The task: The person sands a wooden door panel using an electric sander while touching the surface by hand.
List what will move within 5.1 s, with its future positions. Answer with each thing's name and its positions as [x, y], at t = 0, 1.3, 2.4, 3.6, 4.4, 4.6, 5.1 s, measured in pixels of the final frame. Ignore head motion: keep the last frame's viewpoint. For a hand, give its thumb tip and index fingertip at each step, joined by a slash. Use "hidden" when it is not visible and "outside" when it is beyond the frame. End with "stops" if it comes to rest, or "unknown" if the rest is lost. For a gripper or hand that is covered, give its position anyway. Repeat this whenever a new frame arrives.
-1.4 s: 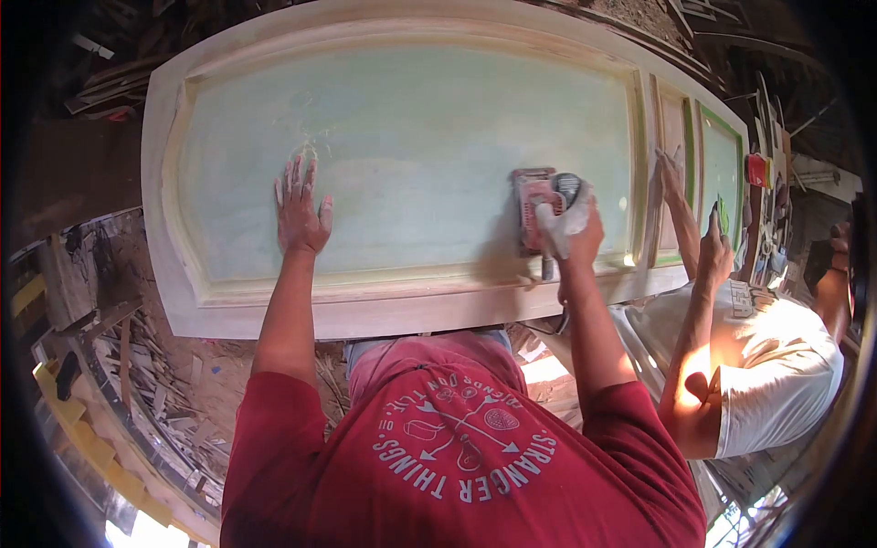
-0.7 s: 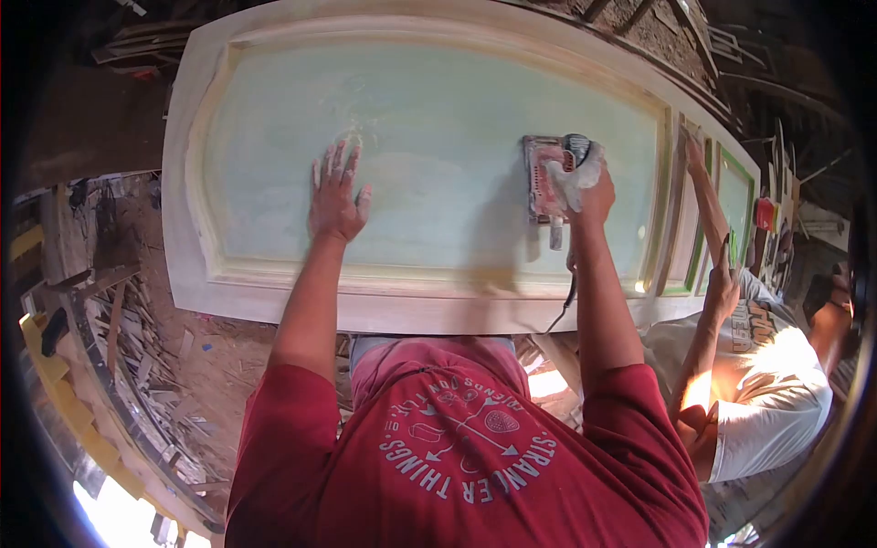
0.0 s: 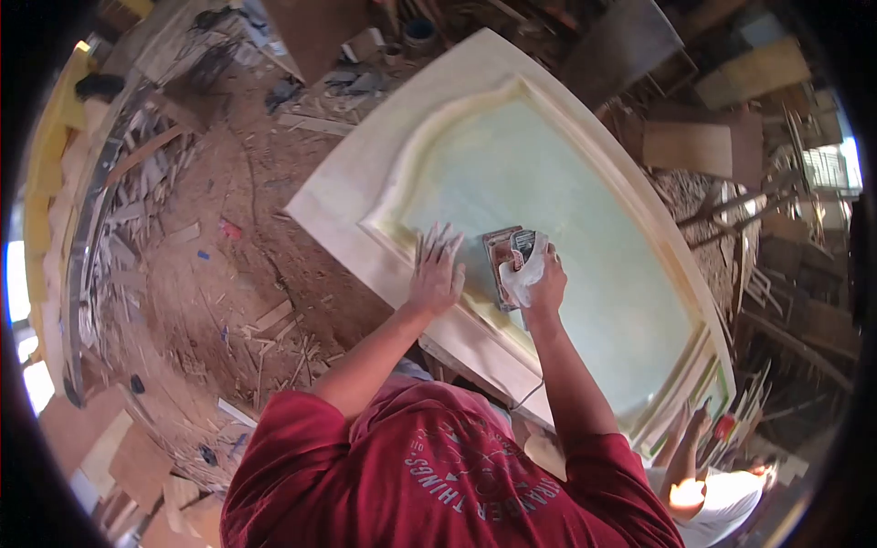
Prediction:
red and black electric sander: [514, 264] [621, 307] [487, 146] [516, 131] [439, 182] [451, 210] [524, 301]
left hand: [460, 267]/[456, 230] [444, 240]/[433, 194] [446, 237]/[422, 188] [437, 238]/[428, 199] [447, 239]/[416, 190] [445, 238]/[417, 190] [440, 251]/[433, 212]
right hand: [514, 262]/[535, 245] [630, 292]/[654, 299] [479, 137]/[500, 113] [502, 113]/[531, 94] [436, 186]/[447, 160] [453, 213]/[462, 188] [529, 306]/[549, 283]

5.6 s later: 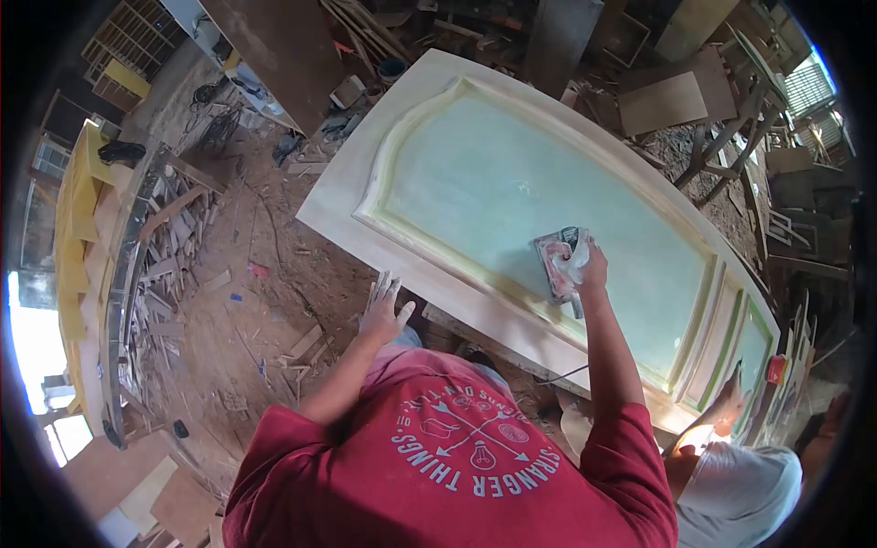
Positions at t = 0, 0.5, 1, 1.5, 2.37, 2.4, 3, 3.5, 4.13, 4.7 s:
red and black electric sander: [562, 262] [465, 209] [400, 141] [415, 105] [452, 96] [453, 96] [455, 102] [401, 112] [440, 240] [418, 306]
left hand: [410, 306]/[396, 276] [436, 205]/[434, 183] [390, 137]/[385, 122] [389, 141]/[383, 118] [387, 140]/[381, 122] [386, 141]/[381, 122] [386, 140]/[380, 121] [382, 139]/[377, 120] [350, 216]/[347, 190] [343, 246]/[336, 211]
right hand: [560, 252]/[575, 245] [461, 212]/[477, 184] [403, 150]/[415, 122] [409, 100]/[418, 87] [440, 87]/[445, 76] [442, 86]/[446, 76] [444, 96]/[446, 79] [396, 112]/[407, 98] [428, 258]/[468, 254] [408, 325]/[454, 309]

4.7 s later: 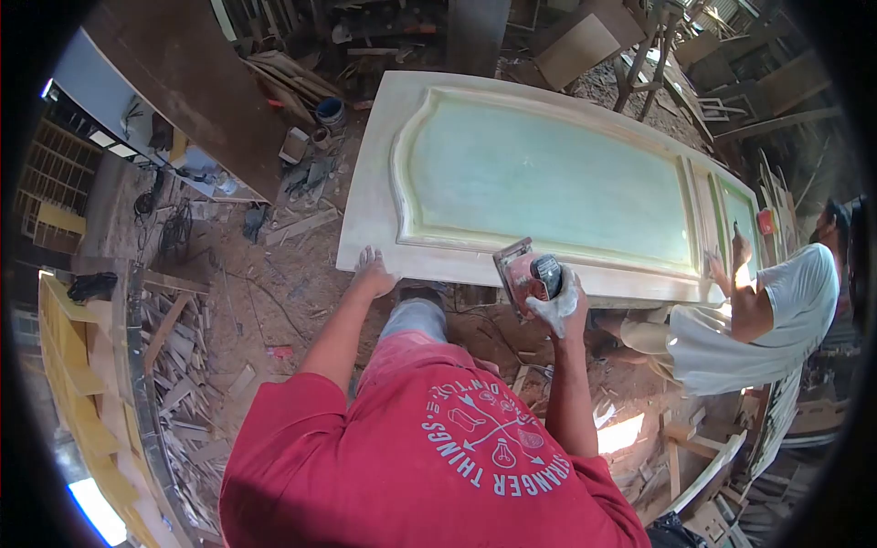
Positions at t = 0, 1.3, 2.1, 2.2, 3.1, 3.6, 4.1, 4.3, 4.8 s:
red and black electric sander: [528, 278] [418, 198] [413, 184] [410, 183] [403, 198] [408, 194] [411, 195] [411, 204] [409, 193]
left hand: [399, 275]/[375, 246] [400, 198]/[406, 207] [392, 190]/[403, 197] [391, 190]/[402, 197] [382, 199]/[398, 205] [392, 186]/[398, 190] [398, 195]/[400, 188] [399, 203]/[400, 197] [392, 185]/[397, 189]
right hand: [529, 296]/[555, 267] [420, 215]/[434, 190] [413, 197]/[423, 174] [408, 192]/[416, 167] [398, 194]/[408, 178] [397, 195]/[409, 175] [397, 198]/[411, 178] [397, 204]/[414, 186] [399, 196]/[412, 177]

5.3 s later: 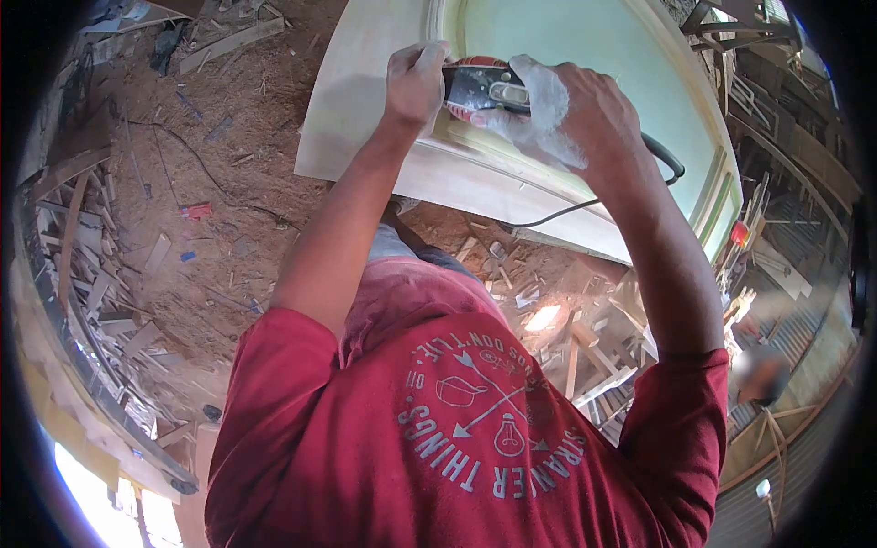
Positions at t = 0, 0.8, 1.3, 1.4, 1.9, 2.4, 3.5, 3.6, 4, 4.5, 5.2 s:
red and black electric sander: [488, 92] [488, 93] [494, 104] [493, 113] [497, 95] [496, 99] [503, 99] [499, 108] [507, 115] [509, 117] [514, 46]
left hand: [438, 47]/[444, 61] [442, 54]/[447, 60] [444, 64]/[449, 71] [445, 69]/[451, 68] [446, 47]/[455, 65] [446, 51]/[450, 73] [450, 54]/[456, 71] [447, 60]/[453, 80] [449, 68]/[457, 89] [454, 65]/[459, 86] [460, 1]/[464, 24]
right hand: [483, 113]/[523, 85] [485, 118]/[525, 89] [492, 131]/[525, 91] [497, 137]/[523, 98] [490, 118]/[525, 77] [492, 124]/[527, 84] [496, 127]/[528, 81] [495, 133]/[525, 85] [504, 148]/[525, 93] [506, 146]/[535, 98] [522, 69]/[540, 32]

